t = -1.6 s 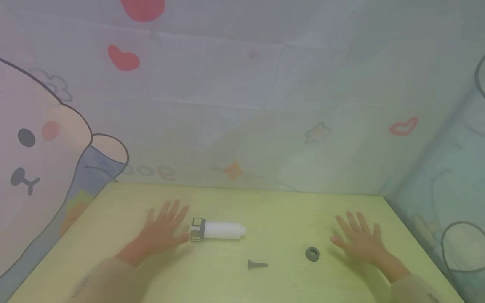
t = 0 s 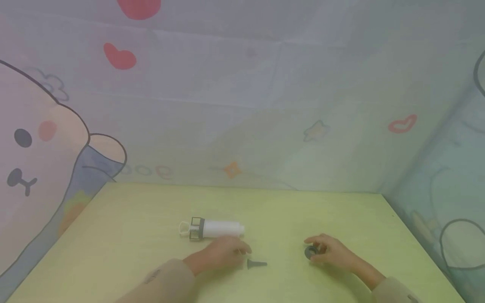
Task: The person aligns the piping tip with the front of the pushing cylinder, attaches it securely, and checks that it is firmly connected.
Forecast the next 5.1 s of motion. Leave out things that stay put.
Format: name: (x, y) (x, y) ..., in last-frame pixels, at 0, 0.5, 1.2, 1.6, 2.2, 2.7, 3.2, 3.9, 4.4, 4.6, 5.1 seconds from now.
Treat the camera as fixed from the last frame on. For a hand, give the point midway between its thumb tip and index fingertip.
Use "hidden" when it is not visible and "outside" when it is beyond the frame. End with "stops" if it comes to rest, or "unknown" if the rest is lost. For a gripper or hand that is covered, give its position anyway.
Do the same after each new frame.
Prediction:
narrow gray piping tip: (256, 263) (256, 264) (255, 256) (254, 252) (262, 251) (268, 254) (272, 254) (270, 255) (269, 256) (271, 256) (277, 256)
gray coupler ring: (311, 252) (311, 251) (309, 251) (300, 247) (284, 250) (276, 253) (269, 254) (265, 254) (263, 254) (264, 255) (268, 255)
left hand: (245, 250) (247, 253) (246, 247) (246, 242) (252, 243) (258, 245) (262, 247) (261, 247) (257, 248) (256, 248) (241, 228)
right hand: (302, 243) (302, 245) (302, 244) (295, 240) (280, 243) (273, 247) (268, 249) (263, 249) (260, 251) (262, 251) (266, 251)

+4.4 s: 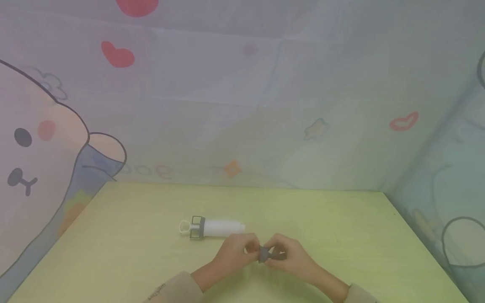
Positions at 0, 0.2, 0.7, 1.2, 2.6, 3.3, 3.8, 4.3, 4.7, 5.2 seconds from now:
white piping cylinder with plunger: (215, 227) (215, 227) (215, 227) (216, 227) (235, 245) (237, 249) stops
narrow gray piping tip: (270, 255) (272, 255) (278, 255) (281, 255) (282, 246) stops
gray coupler ring: (264, 253) (265, 254) (269, 254) (272, 254) (273, 246) stops
left hand: (258, 247) (257, 247) (241, 227) (233, 223) (245, 240) (248, 243) stops
right hand: (261, 250) (262, 250) (266, 250) (269, 249) (270, 242) stops

